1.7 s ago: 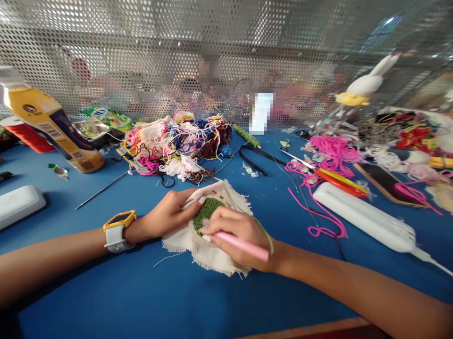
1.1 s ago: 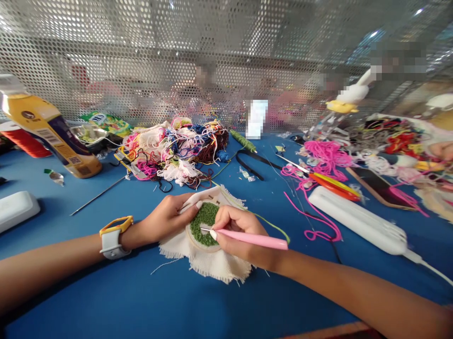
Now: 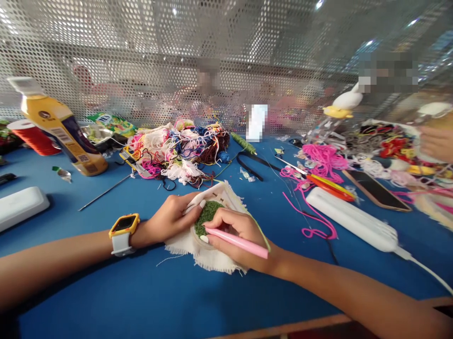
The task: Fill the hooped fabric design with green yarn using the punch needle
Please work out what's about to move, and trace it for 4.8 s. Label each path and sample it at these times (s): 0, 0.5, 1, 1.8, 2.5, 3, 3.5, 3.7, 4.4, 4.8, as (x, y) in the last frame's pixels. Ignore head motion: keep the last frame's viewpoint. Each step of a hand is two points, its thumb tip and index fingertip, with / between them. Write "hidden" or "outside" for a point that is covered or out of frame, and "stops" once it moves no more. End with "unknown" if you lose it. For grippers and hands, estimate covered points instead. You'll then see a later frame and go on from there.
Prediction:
pink punch needle: (236, 241) (255, 232) (254, 232) (246, 227) (240, 228) (235, 235) (248, 229) (252, 226) (254, 221) (256, 219)
green yarn strand: (248, 211) (254, 204) (252, 206) (253, 206) (252, 207) (248, 213) (254, 205) (254, 203) (255, 202) (255, 198)
left hand: (202, 208)/(208, 203) (203, 207)/(206, 206) (203, 206)/(206, 207) (202, 209)/(208, 203) (200, 210)/(210, 200) (203, 212)/(206, 212) (204, 211)/(207, 209) (204, 210)/(208, 208) (204, 210)/(209, 204) (204, 211)/(210, 204)
right hand: (209, 237)/(213, 236) (221, 232)/(230, 231) (221, 228)/(228, 228) (215, 226)/(221, 232) (210, 228)/(218, 235) (206, 235)/(209, 234) (219, 232)/(225, 229) (221, 230)/(227, 228) (223, 224)/(227, 222) (224, 216)/(234, 228)

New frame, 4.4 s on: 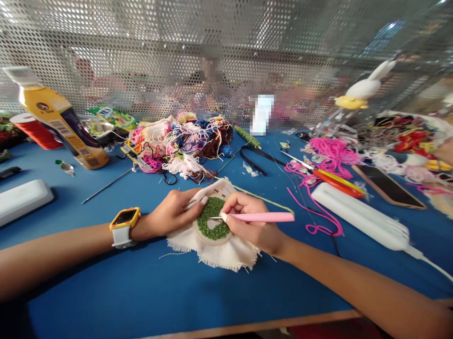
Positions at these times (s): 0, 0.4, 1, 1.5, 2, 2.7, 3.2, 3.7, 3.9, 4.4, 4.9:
pink punch needle: (256, 217) (258, 214) (242, 250) (257, 226) (257, 229) (259, 221) (251, 225) (259, 229) (261, 226) (252, 232) (252, 230)
green yarn strand: (258, 197) (258, 194) (236, 209) (259, 204) (259, 206) (259, 200) (258, 206) (261, 207) (262, 204) (257, 212) (257, 210)
right hand: (224, 219)/(228, 217) (225, 211)/(235, 223) (212, 233)/(206, 230) (223, 217)/(234, 226) (223, 219)/(235, 228) (225, 212)/(236, 224) (217, 218)/(224, 226) (224, 218)/(235, 228) (225, 216)/(236, 226) (217, 224)/(223, 232) (219, 221)/(228, 229)

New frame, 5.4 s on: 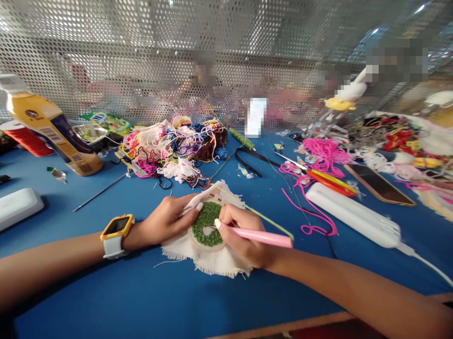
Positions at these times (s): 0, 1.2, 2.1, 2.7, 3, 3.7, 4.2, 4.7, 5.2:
pink punch needle: (256, 235) (244, 246) (254, 239) (251, 234) (247, 239) (254, 227) (254, 226) (251, 230) (241, 235)
green yarn strand: (256, 212) (247, 214) (251, 208) (251, 206) (249, 210) (253, 203) (253, 202) (250, 204) (246, 208)
right hand: (219, 225)/(231, 234) (217, 233)/(224, 238) (222, 235)/(225, 233) (219, 235)/(221, 237) (217, 235)/(217, 239) (219, 231)/(223, 227) (219, 228)/(225, 226) (217, 230)/(221, 230) (207, 239)/(208, 230)

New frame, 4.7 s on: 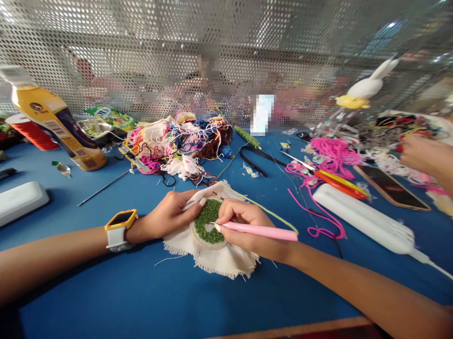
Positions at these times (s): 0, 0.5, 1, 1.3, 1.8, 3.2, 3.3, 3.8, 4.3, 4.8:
pink punch needle: (256, 231) (246, 236) (261, 224) (255, 223) (252, 229) (238, 237) (240, 237) (251, 235) (259, 232) (251, 229)
green yarn strand: (256, 203) (251, 208) (258, 200) (256, 199) (255, 204) (236, 203) (238, 204) (249, 207) stops
left hand: (204, 206)/(209, 202) (203, 207)/(209, 203) (203, 207)/(210, 199) (203, 207)/(210, 198) (204, 207)/(208, 204) (203, 209)/(207, 208) (204, 209)/(208, 207) (204, 211)/(210, 207) (204, 210)/(211, 205) (199, 202)/(203, 193)
right hand: (221, 229)/(225, 229) (210, 238)/(212, 229) (225, 223)/(233, 221) (221, 222)/(230, 224) (219, 225)/(228, 230) (215, 233)/(208, 230) (216, 232)/(212, 231) (217, 231)/(213, 220) (224, 223)/(225, 232) (220, 225)/(219, 228)

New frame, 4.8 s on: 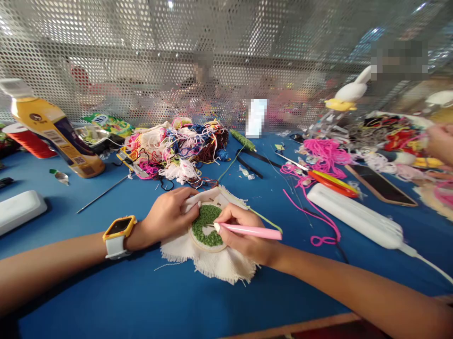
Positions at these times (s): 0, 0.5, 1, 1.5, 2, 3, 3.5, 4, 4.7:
pink punch needle: (248, 231) (240, 237) stops
green yarn strand: (249, 208) (239, 200) (265, 186) (245, 207) (227, 189) (233, 175) (240, 178) (238, 182) (238, 181)
dark brown yarn strands: (208, 184) (214, 179) (218, 176) (222, 173) (210, 171) (207, 146) (211, 143) (180, 117) hidden
left hand: (197, 206)/(201, 196) (227, 166)/(223, 160) (265, 137)/(264, 135) (211, 171)/(210, 168) (179, 144)/(181, 139) (215, 117)/(210, 115) (225, 121)/(224, 120) (183, 66)/(182, 69) (234, 169)/(232, 162)

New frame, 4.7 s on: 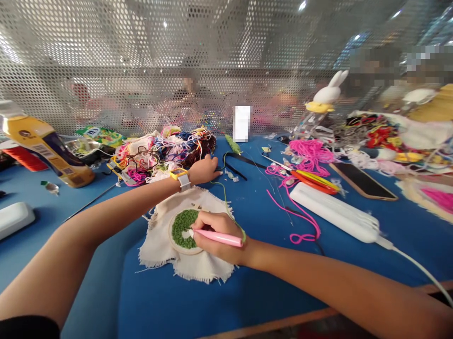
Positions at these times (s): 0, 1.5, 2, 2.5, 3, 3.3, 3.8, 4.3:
green yarn strand: (221, 185) (236, 185) (236, 185) (240, 193) (255, 196) stops
left hand: (219, 173)/(218, 166) (201, 187)/(209, 177) (167, 201)/(179, 193) (234, 207)/(235, 208) (247, 190)/(265, 188) (178, 193)/(177, 190) (167, 211)/(166, 195) (174, 219)/(170, 218)
right hand: (196, 236)/(200, 238) (196, 236)/(198, 238) (197, 235)/(184, 214) (194, 236)/(186, 236) (196, 235)/(187, 233) (197, 236)/(188, 230) (197, 235)/(190, 235) (198, 237)/(189, 237)

